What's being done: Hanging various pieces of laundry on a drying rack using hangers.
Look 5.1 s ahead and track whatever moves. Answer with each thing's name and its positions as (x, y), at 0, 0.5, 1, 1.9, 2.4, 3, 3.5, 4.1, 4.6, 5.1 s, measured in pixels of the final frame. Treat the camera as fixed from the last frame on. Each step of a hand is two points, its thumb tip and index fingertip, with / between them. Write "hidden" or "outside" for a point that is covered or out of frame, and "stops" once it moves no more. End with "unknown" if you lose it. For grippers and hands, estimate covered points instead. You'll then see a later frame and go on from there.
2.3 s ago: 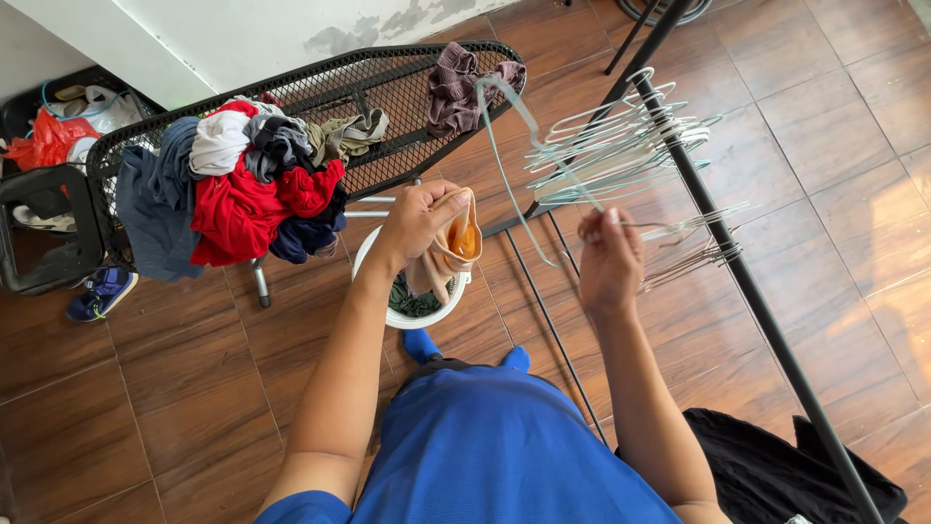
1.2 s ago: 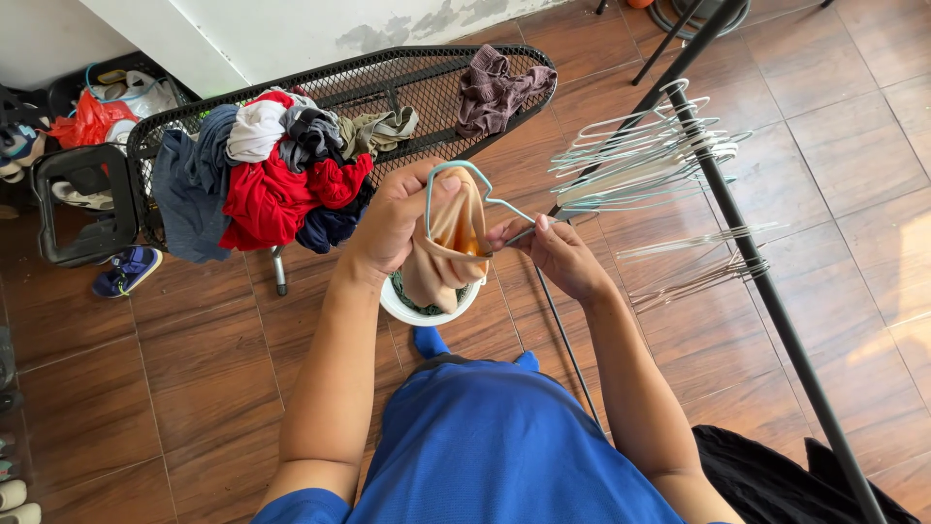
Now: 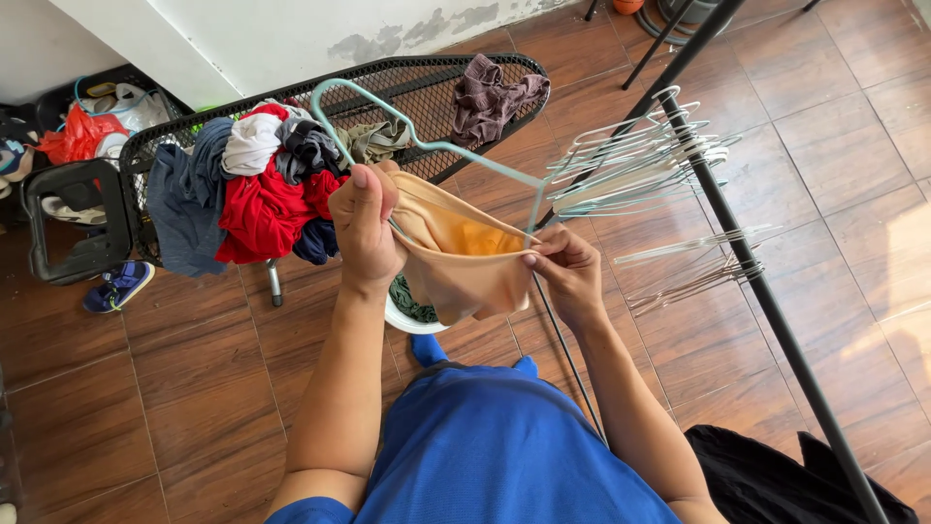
peach shirt: (463, 259) (505, 267) (519, 247) (521, 236) (531, 234) (530, 232) (547, 234) (562, 245) (555, 233) (558, 231)
light blue hanger: (436, 160) (487, 189) (548, 216) (566, 200) (561, 195) (576, 207) (584, 220) (576, 219) (570, 211) (576, 220)
left hand: (359, 170)/(383, 212) (441, 192)/(446, 230) (462, 229)/(452, 202) (456, 212)/(443, 206) (444, 189)/(433, 184) (464, 187)/(452, 184) (470, 269)/(463, 264) (489, 293)/(479, 277) (469, 248)/(464, 246) (479, 255)/(473, 239)
right hand: (529, 257)/(537, 255) (591, 212)/(609, 215) (627, 202)/(651, 194) (648, 186)/(657, 187) (652, 184)/(659, 191) (611, 183)/(609, 183) (664, 176)/(663, 178) (677, 171)/(681, 170) (692, 186)/(695, 192) (690, 184)/(691, 184)

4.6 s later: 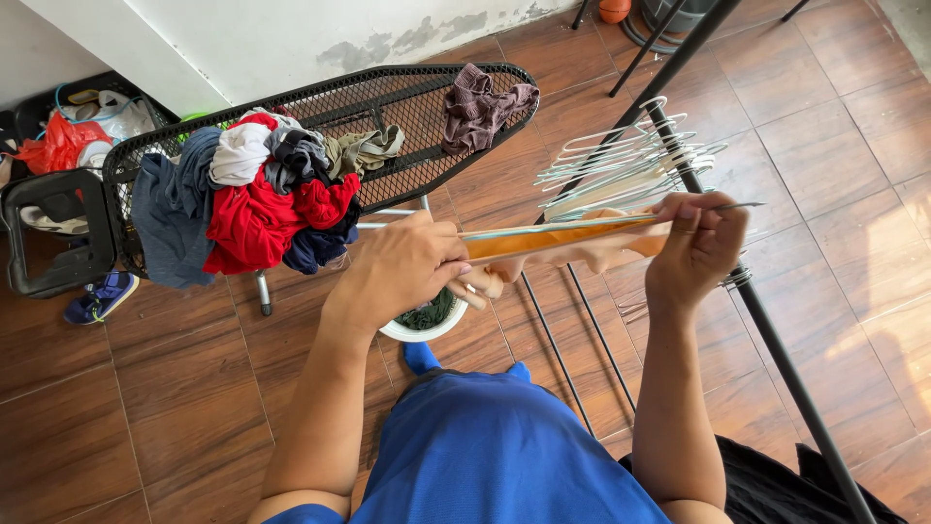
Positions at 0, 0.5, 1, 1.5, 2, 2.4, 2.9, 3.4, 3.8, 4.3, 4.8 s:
peach shirt: (553, 247) (556, 245) (550, 260) (518, 270) (510, 243) (487, 261) (528, 272) (578, 320) (655, 384) (708, 491) (798, 511)
light blue hanger: (567, 226) (574, 234) (574, 231) (522, 222) (453, 183) (517, 216) (572, 228) (619, 271) (697, 368) (774, 517) outside
left hand: (466, 263)/(461, 260) (477, 270)/(471, 254) (492, 254)/(482, 231) (520, 228)/(512, 223) (415, 193)/(411, 194) (485, 217)/(479, 216) (477, 263)/(461, 240) (518, 290)/(512, 283) (613, 407)/(603, 400) outside outside
right hand: (689, 200)/(692, 206) (687, 198)/(688, 198) (596, 219)/(592, 219) (582, 239)/(580, 213) (666, 233)/(670, 230) (561, 232)/(558, 220) (628, 246)/(624, 242) (651, 296)/(644, 289) (704, 369)/(705, 359) (745, 471)/(749, 451) (816, 518)/(811, 487)

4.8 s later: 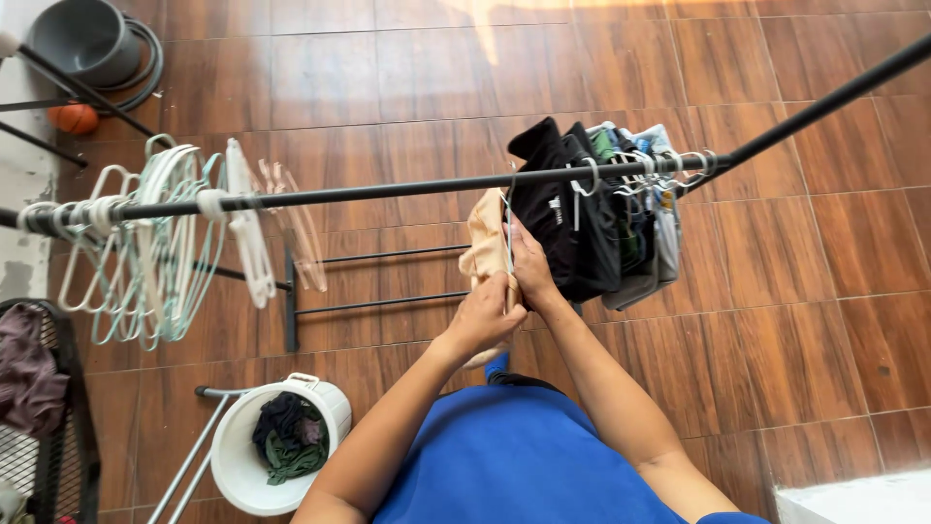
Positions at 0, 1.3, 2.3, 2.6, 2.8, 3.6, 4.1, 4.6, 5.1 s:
peach shirt: (489, 247) (510, 226) stops
light blue hanger: (509, 233) (554, 199) stops
left hand: (521, 307)/(507, 292) (352, 315)/(350, 309) outside outside outside outside outside outside outside
right hand: (514, 224)/(499, 209) (359, 295)/(344, 278) (121, 498)/(71, 502) (74, 518)/outside (43, 504)/(42, 508) outside/(1, 517) outside outside (5, 466)/outside

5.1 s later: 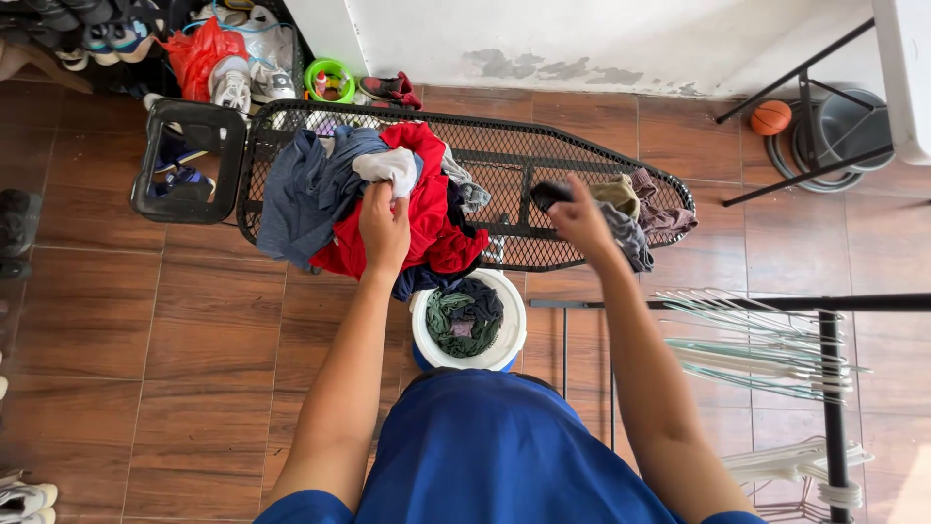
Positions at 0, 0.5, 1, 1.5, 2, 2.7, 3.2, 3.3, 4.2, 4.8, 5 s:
white garment: (387, 167) (374, 161) (365, 152) (383, 158) stops
red shirt: (422, 196) (414, 196) (418, 191) (601, 150) (605, 232) (545, 314) (530, 360) (536, 365) (606, 471) (643, 489) (659, 466)
left hand: (401, 195)/(395, 180) (371, 183)/(366, 181) (380, 202)/(374, 178) (440, 222)/(415, 189) (564, 259)/(573, 228) (507, 288)/(524, 266) (526, 324)/(561, 296) (545, 320)/(572, 301) (632, 431)/(628, 429) (673, 476)/(684, 485) (689, 473)/(714, 462)
right hand: (552, 208)/(565, 180) (416, 235)/(420, 204) (485, 145)/(469, 144) (691, 137)/(685, 144) (747, 163)/(714, 151) (673, 309)/(654, 292) (614, 362)/(633, 337) (552, 407)/(555, 372) (621, 489)/(601, 480) (693, 493)/(675, 478) (654, 505)/(670, 457)

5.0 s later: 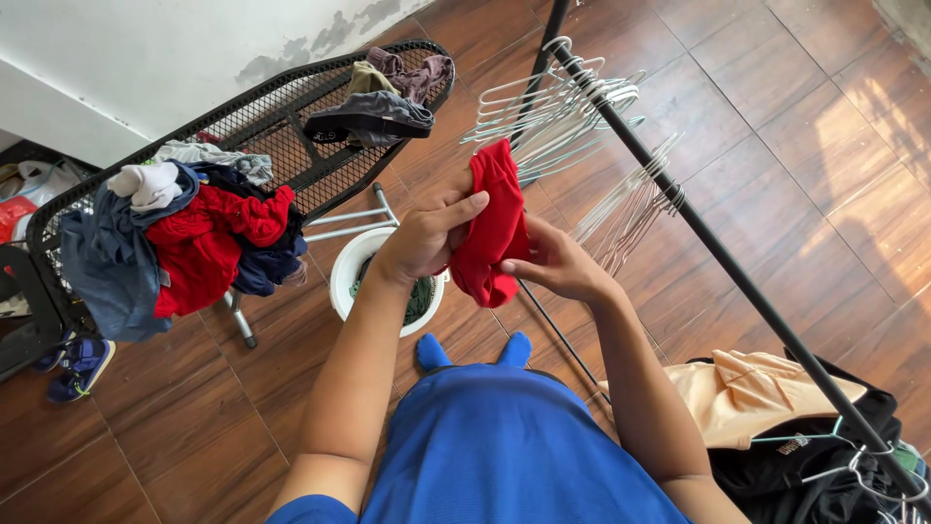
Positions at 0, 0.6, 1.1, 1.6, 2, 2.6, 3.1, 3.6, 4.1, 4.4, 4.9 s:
red shirt: (490, 226) (505, 270) (452, 276) (472, 260) (510, 260) (478, 237) (436, 257) (406, 250) (391, 232) (398, 231) (386, 254)
light blue hanger: hidden hidden hidden hidden (533, 174) (545, 207) (506, 261) (455, 231) (479, 138) (454, 157) (401, 212)
left hand: (479, 199)/(505, 183) (423, 307)/(417, 291) (465, 250)/(461, 268) (466, 217)/(461, 239) (499, 197)/(492, 211) (476, 198)/(470, 203) (423, 203)/(418, 208) (395, 200)/(392, 204) (375, 181)/(375, 184) (379, 181)/(391, 186) (331, 189)/(344, 194)
right hand: (512, 258)/(503, 217) (616, 196)/(600, 211) (550, 160)/(562, 156) (556, 158)/(552, 161) (559, 159)/(561, 163) (552, 176)/(548, 180) (502, 254)/(504, 232) (491, 230)/(504, 258) (557, 160)/(541, 171) (526, 162)/(509, 183) (477, 205)/(465, 226)

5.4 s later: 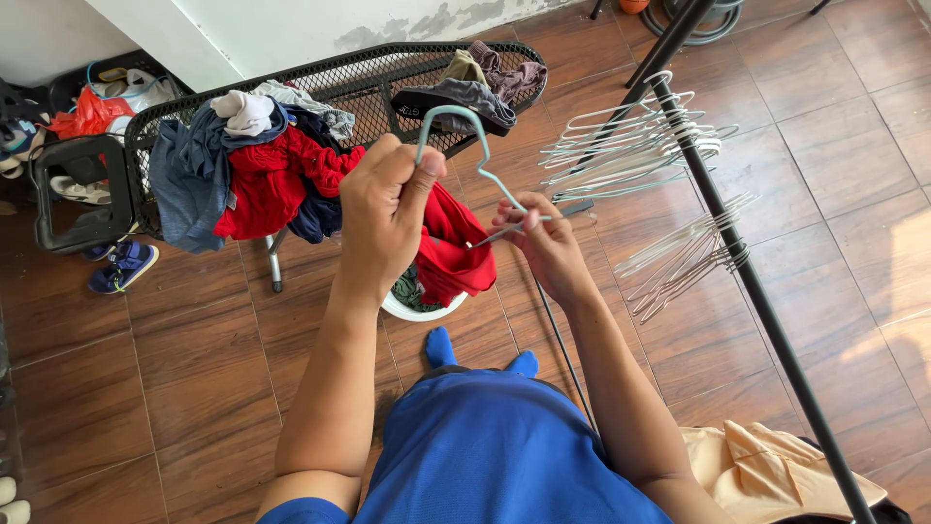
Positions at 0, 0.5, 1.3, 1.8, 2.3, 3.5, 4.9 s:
red shirt: (451, 250) (462, 257) (489, 242) (505, 219) (477, 242) (507, 257) (512, 234)
light blue hanger: (473, 175) (469, 164) (475, 169) (525, 130) (500, 177) (536, 132) (512, 205)
left hand: (442, 158)/(441, 171) (415, 157)/(414, 183) (437, 180)/(431, 177) (452, 212)/(459, 205) (429, 179)/(425, 179) (412, 223)/(429, 208) (414, 182)/(409, 176)
right hand: (532, 210)/(508, 204) (499, 250)/(494, 244) (559, 178)/(550, 179) (611, 159)/(594, 161) (580, 176)/(575, 183) (637, 155)/(621, 167) (585, 181)/(589, 190)

